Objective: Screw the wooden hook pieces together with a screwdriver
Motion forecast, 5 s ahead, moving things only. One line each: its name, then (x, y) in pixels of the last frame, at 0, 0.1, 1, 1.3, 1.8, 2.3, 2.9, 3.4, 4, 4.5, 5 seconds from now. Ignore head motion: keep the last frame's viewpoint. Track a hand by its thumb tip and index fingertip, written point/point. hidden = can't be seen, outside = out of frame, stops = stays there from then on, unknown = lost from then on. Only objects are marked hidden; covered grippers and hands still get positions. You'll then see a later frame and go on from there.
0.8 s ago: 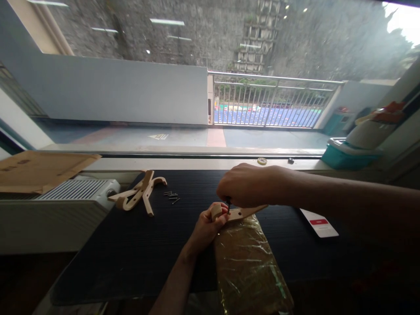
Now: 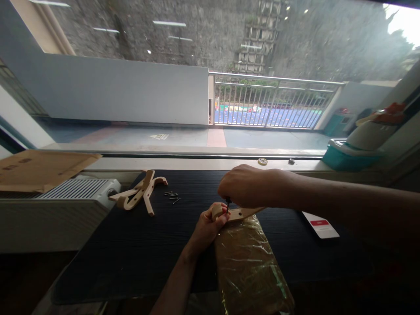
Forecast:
black-handled screwdriver: (228, 201) (230, 200) (229, 196) (228, 196) (228, 198) (228, 193) (215, 195) (208, 194) stops
right hand: (238, 197)/(235, 202) (235, 198)/(234, 201) (234, 198)/(232, 200) (231, 197)/(232, 198) (236, 197)/(232, 201) (231, 202)/(227, 194) (303, 184)/(288, 172) (315, 202)/(300, 192) (328, 226)/(316, 217) (341, 230)/(332, 231) (345, 244)/(340, 248)

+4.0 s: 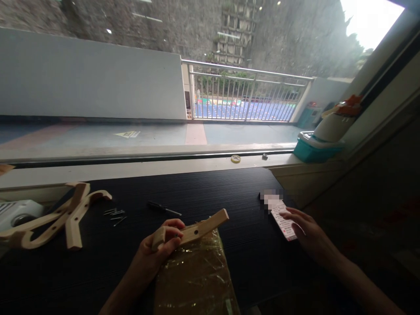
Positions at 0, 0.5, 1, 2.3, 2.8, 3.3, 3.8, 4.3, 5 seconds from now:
black-handled screwdriver: (162, 208) (162, 208) (162, 208) (162, 208) (156, 184) (175, 213) (175, 214) (176, 217) (173, 215)
left hand: (181, 237)/(181, 240) (181, 237)/(181, 240) (181, 235)/(180, 238) (178, 244)/(180, 244) (179, 243)/(181, 240) (180, 242)/(182, 234) (181, 241)/(181, 235) (179, 241)/(182, 239) (174, 245)/(182, 229)
right hand: (296, 228)/(285, 219) (307, 232)/(300, 235) (312, 247)/(307, 252) (148, 211)/(148, 202) (149, 192)/(148, 183) (173, 222)/(158, 212) (172, 224)/(158, 213) (175, 225)/(163, 221) (167, 220)/(160, 216)

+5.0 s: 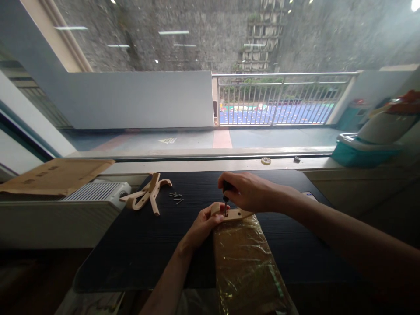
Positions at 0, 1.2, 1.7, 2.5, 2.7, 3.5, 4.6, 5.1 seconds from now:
left hand: (224, 217)/(227, 208) (227, 217)/(228, 215) stops
right hand: (227, 192)/(220, 190) (235, 202)/(230, 207) (233, 203)/(233, 208) (232, 200)/(235, 203) (235, 196)/(232, 204) (228, 200)/(229, 202) (229, 199)/(231, 200) (231, 196)/(228, 201)

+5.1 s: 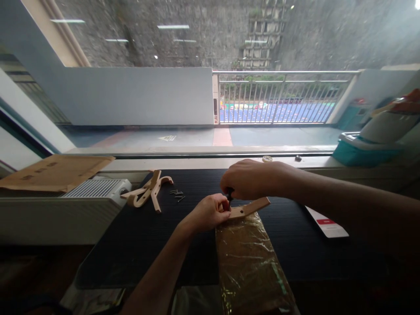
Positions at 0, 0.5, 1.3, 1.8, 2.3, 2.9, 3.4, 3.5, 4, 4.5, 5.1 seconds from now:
black-handled screwdriver: (229, 195) (228, 196) (228, 194) (227, 199) (234, 199) (233, 202) (232, 201) (231, 201) (232, 200) (231, 197) (229, 198)
right hand: (235, 194)/(232, 199) (233, 198)/(231, 200) (231, 196)/(231, 199) (233, 198)/(233, 202) (241, 199)/(240, 204) (243, 199)/(242, 205) (243, 199)/(241, 204) (240, 198)/(241, 203) (233, 197)/(240, 200) (236, 195)/(233, 200) (235, 195)/(235, 200)

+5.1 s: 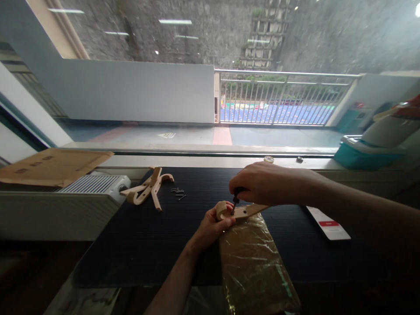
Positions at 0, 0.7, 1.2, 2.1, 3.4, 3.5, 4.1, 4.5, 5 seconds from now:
left hand: (234, 220)/(232, 211) (237, 221)/(234, 213) (236, 220)/(233, 212) (236, 221)/(232, 214) (236, 220)/(232, 212) (236, 220)/(232, 212) (235, 220)/(233, 206) (228, 217)/(233, 207) (233, 211)/(234, 213)
right hand: (242, 195)/(241, 200) (237, 197)/(231, 201) (239, 193)/(234, 197) (237, 199)/(242, 199) (241, 197)/(246, 199) (241, 197)/(242, 199) (242, 196)/(243, 202) (243, 202)/(244, 202) (253, 198)/(250, 204)

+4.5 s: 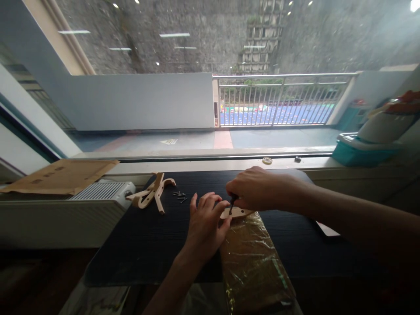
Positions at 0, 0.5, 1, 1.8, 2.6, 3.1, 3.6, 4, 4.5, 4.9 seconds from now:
black-handled screwdriver: (232, 201) (236, 198) (232, 182) (236, 171) stops
curved wooden hook piece: (238, 212) (239, 211) (239, 206) (240, 191) stops
left hand: (225, 217)/(230, 206) (230, 210)/(231, 212) (230, 204)/(232, 204) (234, 196)/(234, 189) (236, 182)/(236, 183) (236, 183)/(237, 183) stops
right hand: (237, 200)/(238, 201) (245, 196)/(244, 202) (232, 187)/(227, 184) (235, 173)/(231, 166) (233, 174)/(229, 164) (235, 169)/(229, 161) stops

